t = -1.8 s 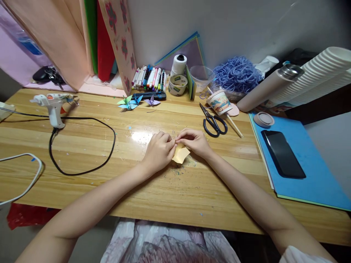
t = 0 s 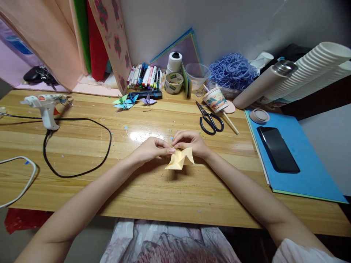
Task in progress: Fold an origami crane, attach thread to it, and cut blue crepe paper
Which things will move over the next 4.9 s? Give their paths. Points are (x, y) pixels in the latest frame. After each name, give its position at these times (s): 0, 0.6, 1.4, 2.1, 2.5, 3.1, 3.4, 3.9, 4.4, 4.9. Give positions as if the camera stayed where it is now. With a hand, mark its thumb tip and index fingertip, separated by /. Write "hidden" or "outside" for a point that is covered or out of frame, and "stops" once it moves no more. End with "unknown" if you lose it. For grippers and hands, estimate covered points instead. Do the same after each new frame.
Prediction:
pale yellow origami paper: (180, 158) (181, 158) (182, 156) (182, 159) (182, 159) (181, 161) (184, 153) (181, 151) (181, 143) (177, 144)
left hand: (176, 152)/(173, 155) (178, 153)/(171, 155) (177, 152)/(175, 154) (179, 158)/(178, 162) (179, 157)/(176, 162) (177, 155)/(175, 158) (178, 150)/(177, 146) (177, 149)/(175, 145) (175, 148)/(178, 135) (175, 148)/(173, 138)
right hand: (174, 147)/(173, 146) (173, 148)/(172, 148) (175, 142)/(177, 145) (173, 145)/(175, 147) (173, 146)/(174, 148) (171, 149)/(175, 153) (175, 140)/(179, 142) (173, 138)/(175, 141) (177, 130)/(177, 134) (176, 137)/(172, 140)

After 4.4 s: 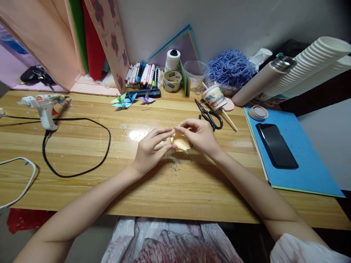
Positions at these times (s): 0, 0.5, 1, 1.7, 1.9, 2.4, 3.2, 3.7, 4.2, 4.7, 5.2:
pale yellow origami paper: (180, 141) (176, 142) (175, 140) (176, 146) (177, 144) (170, 125) (170, 129) (169, 132) (170, 137) (170, 144) (173, 150)
left hand: (174, 146)/(177, 133) (174, 146)/(172, 136) (170, 143)/(168, 135) (168, 141)/(170, 145) (170, 141)/(169, 145) (160, 129)/(160, 128) (165, 138)/(165, 132) (167, 134)/(164, 128) (171, 137)/(170, 140) (179, 148)/(171, 151) (175, 147)/(176, 155)
right hand: (176, 128)/(176, 132) (175, 135)/(171, 138) (172, 139)/(169, 139) (173, 137)/(172, 140) (173, 135)/(173, 138) (179, 129)/(181, 127) (177, 133)/(174, 133) (174, 132)/(176, 130) (171, 136)/(174, 127) (171, 137)/(177, 142) (172, 141)/(179, 145)

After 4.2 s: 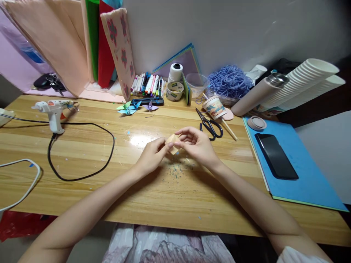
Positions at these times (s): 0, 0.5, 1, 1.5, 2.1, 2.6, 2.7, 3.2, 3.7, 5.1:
pale yellow origami paper: (173, 144) (173, 151) (175, 157) (169, 149) (175, 143) (170, 143) (170, 142) (171, 144) (168, 145) (171, 155)
left hand: (174, 144)/(172, 147) (181, 155)/(174, 157) (178, 154)/(178, 162) (178, 152)/(173, 157) (170, 140)/(176, 146) (165, 136)/(175, 142) (164, 136)/(174, 142) (171, 144)/(177, 144) (170, 140)/(176, 144) (173, 145)/(175, 156)
right hand: (174, 143)/(176, 134) (174, 144)/(180, 149) (175, 148)/(182, 152) (173, 145)/(180, 150) (174, 148)/(173, 138) (177, 145)/(175, 143) (176, 147)/(173, 147) (175, 148)/(172, 147) (170, 157)/(164, 158) (176, 148)/(174, 148)

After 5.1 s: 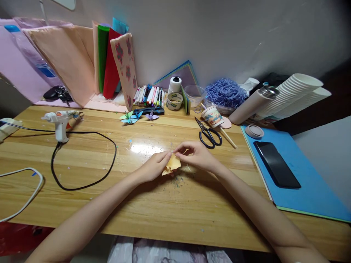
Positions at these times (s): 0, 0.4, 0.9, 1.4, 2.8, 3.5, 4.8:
pale yellow origami paper: (172, 164) (171, 167) (170, 170) (173, 168) (172, 174) (177, 173) (176, 178)
left hand: (174, 154)/(176, 164) (175, 157)/(176, 169) (176, 158)/(177, 170) (174, 163)/(173, 168) (177, 164)/(180, 170) (174, 163)/(179, 167) (179, 172)/(177, 176)
right hand: (177, 156)/(175, 156) (178, 160)/(175, 161) (175, 158)/(173, 159) (179, 157)/(178, 158) (175, 164)/(175, 164) (179, 161)/(176, 165) (177, 163)/(177, 167)

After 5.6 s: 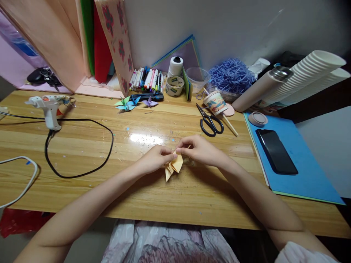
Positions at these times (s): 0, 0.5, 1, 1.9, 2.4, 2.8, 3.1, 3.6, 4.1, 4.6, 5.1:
pale yellow origami paper: (174, 166) (173, 165) (171, 161) (173, 158) (172, 159) (173, 161) (175, 142) (175, 144) (177, 142) (179, 148) (177, 151)
left hand: (180, 156)/(174, 165) (181, 156)/(169, 165) (178, 152)/(166, 161) (179, 149)/(179, 157) (178, 150)/(178, 158) (176, 151)/(179, 158) (175, 143)/(176, 133) (169, 139)/(176, 136) (172, 143)/(170, 140) (178, 146)/(179, 147) (179, 153)/(177, 150)
right hand: (178, 151)/(177, 155) (177, 149)/(177, 154) (178, 142)/(176, 148) (179, 145)/(178, 148) (175, 147)/(177, 150) (174, 149)/(175, 153) (183, 137)/(183, 139) (178, 139)/(180, 140) (183, 137)/(185, 141) (184, 141)/(186, 145) (181, 145)/(183, 148)

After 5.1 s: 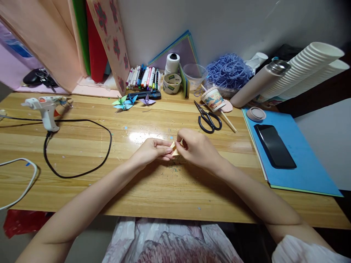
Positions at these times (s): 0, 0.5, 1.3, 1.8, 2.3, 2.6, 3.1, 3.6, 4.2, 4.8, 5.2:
pale yellow origami paper: (175, 148) (172, 146) (167, 144) (168, 143) (169, 145) (170, 142) (172, 141) (175, 139) (171, 140) (170, 140) (168, 137)
left hand: (177, 151)/(175, 148) (175, 146)/(169, 139) (171, 142)/(171, 146) (170, 143)/(172, 144) (172, 143)/(174, 135) (172, 145)/(173, 133) (170, 138)/(169, 130) (168, 139)/(169, 136) (165, 137)/(168, 136) (172, 140)/(168, 137) (170, 139)/(168, 138)
right hand: (179, 142)/(180, 146) (178, 142)/(178, 146) (170, 146)/(168, 146) (169, 147)/(165, 144) (172, 146)/(165, 143) (175, 140)/(170, 139) (178, 139)/(178, 138) (179, 137)/(181, 135) (175, 138)/(174, 137) (173, 139)/(172, 139) (174, 140)/(171, 140)

